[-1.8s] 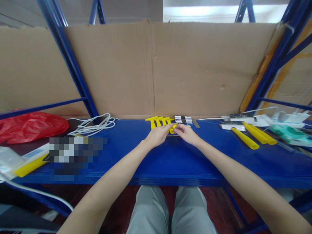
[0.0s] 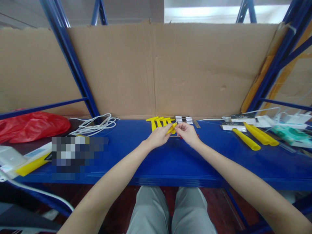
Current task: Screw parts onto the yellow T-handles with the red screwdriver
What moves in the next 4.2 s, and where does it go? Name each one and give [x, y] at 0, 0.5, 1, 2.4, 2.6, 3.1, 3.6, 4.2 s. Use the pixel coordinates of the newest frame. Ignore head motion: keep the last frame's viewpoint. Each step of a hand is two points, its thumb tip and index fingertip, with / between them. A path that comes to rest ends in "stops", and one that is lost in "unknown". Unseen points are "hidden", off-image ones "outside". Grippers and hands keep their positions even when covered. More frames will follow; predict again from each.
yellow T-handle scraper: [172, 128] [171, 129] [161, 123] [162, 124] [162, 125] [162, 125] [168, 131] [183, 133]
left hand: [170, 133]/[174, 127] [171, 133]/[175, 125] [163, 128]/[165, 121] [163, 129]/[165, 122] [163, 129]/[165, 122] [163, 129]/[165, 121] [176, 121]/[175, 118] [188, 125]/[187, 122]
right hand: [173, 127]/[176, 129] [176, 129]/[178, 130] [177, 128]/[178, 130] [192, 128]/[192, 130] [192, 128]/[192, 129] [195, 128]/[194, 130] [196, 127]/[194, 129] [197, 126]/[196, 127]

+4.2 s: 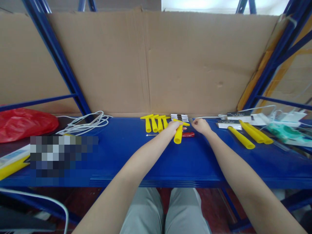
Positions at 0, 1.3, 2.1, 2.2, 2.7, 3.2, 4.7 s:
yellow T-handle scraper: [179, 131] [149, 119] [150, 119] [151, 119] [152, 119] [153, 119] [147, 132]
thin metal scraper blade: hidden [156, 110] hidden hidden hidden [160, 112] [170, 124]
left hand: [184, 123]/[182, 120] [152, 120]/[153, 111] [153, 121]/[155, 112] [154, 121]/[155, 112] [154, 122]/[155, 113] [155, 123]/[157, 113] [159, 129]/[165, 126]
right hand: [193, 124]/[192, 125] [185, 127]/[179, 126] unknown

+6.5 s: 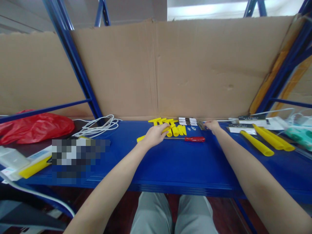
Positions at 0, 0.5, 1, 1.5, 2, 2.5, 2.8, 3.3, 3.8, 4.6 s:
small yellow clamp plate: hidden hidden hidden hidden hidden hidden hidden [181, 128] [174, 128] [177, 127]
right hand: [203, 125]/[203, 124] [201, 126]/[202, 127] [198, 123]/[204, 126] [202, 123]/[205, 125] [197, 125]/[202, 125] [200, 126]/[202, 125] [199, 123]/[202, 122] [179, 128]/[171, 123] [175, 128]/[169, 126] [179, 126]/[171, 125]

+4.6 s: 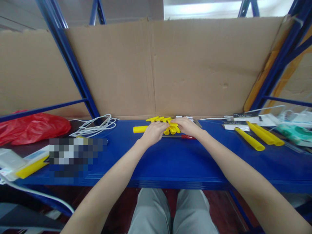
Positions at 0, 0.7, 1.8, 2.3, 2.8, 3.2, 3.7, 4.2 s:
yellow T-handle scraper: [151, 129] [147, 130] [148, 130] [148, 130] [149, 131] [165, 121] [145, 120] [148, 123]
small yellow clamp plate: [174, 125] [183, 127] [179, 127] stops
left hand: [163, 128]/[169, 126] [161, 127]/[166, 125] [161, 127]/[166, 125] [161, 127]/[167, 125] [161, 128]/[168, 125] [162, 128]/[166, 118] [146, 125]/[146, 118] [151, 129]/[148, 122]
right hand: [176, 124]/[169, 123] [185, 127]/[183, 129] [176, 130]/[178, 129] [179, 129]/[178, 129] [170, 122]/[168, 123] [173, 118]/[171, 113] [181, 116]/[179, 113] [181, 119]/[180, 117]

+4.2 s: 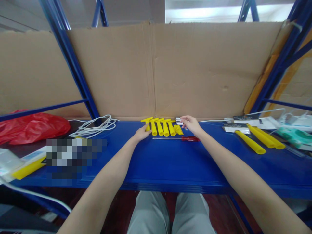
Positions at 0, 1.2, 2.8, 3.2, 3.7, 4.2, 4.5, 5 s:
yellow T-handle scraper: [250, 142] [250, 142] hidden [191, 121] [185, 131] [179, 130] [178, 131] [179, 138]
black and white packaging card: [236, 128] [236, 128] hidden [178, 109] [173, 118] [169, 121] [169, 121] [166, 121]
left hand: [151, 130]/[148, 123] [153, 130]/[156, 126] [156, 128]/[161, 127] [165, 128]/[161, 113] [167, 128]/[167, 120] [170, 130]/[171, 122] [171, 128]/[173, 125] [168, 124]/[171, 124]

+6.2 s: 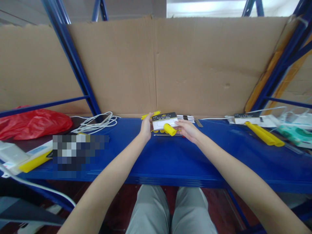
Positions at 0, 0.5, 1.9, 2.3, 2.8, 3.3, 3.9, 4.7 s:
yellow T-handle scraper: [163, 125] [153, 121] hidden [145, 128] [147, 129] [149, 131] [152, 133] [152, 132]
black and white packaging card: [165, 121] [165, 125] [166, 123] [173, 118] [188, 116] [187, 110] [184, 118] [183, 118]
left hand: [151, 111]/[157, 113] [152, 117]/[147, 112] unknown
right hand: [173, 122]/[172, 122] [173, 121]/[173, 122] [176, 116]/[177, 121] [180, 117]/[183, 115] [197, 115]/[198, 113] [194, 107]/[194, 107] [187, 116]/[186, 115] [187, 117]/[186, 116]

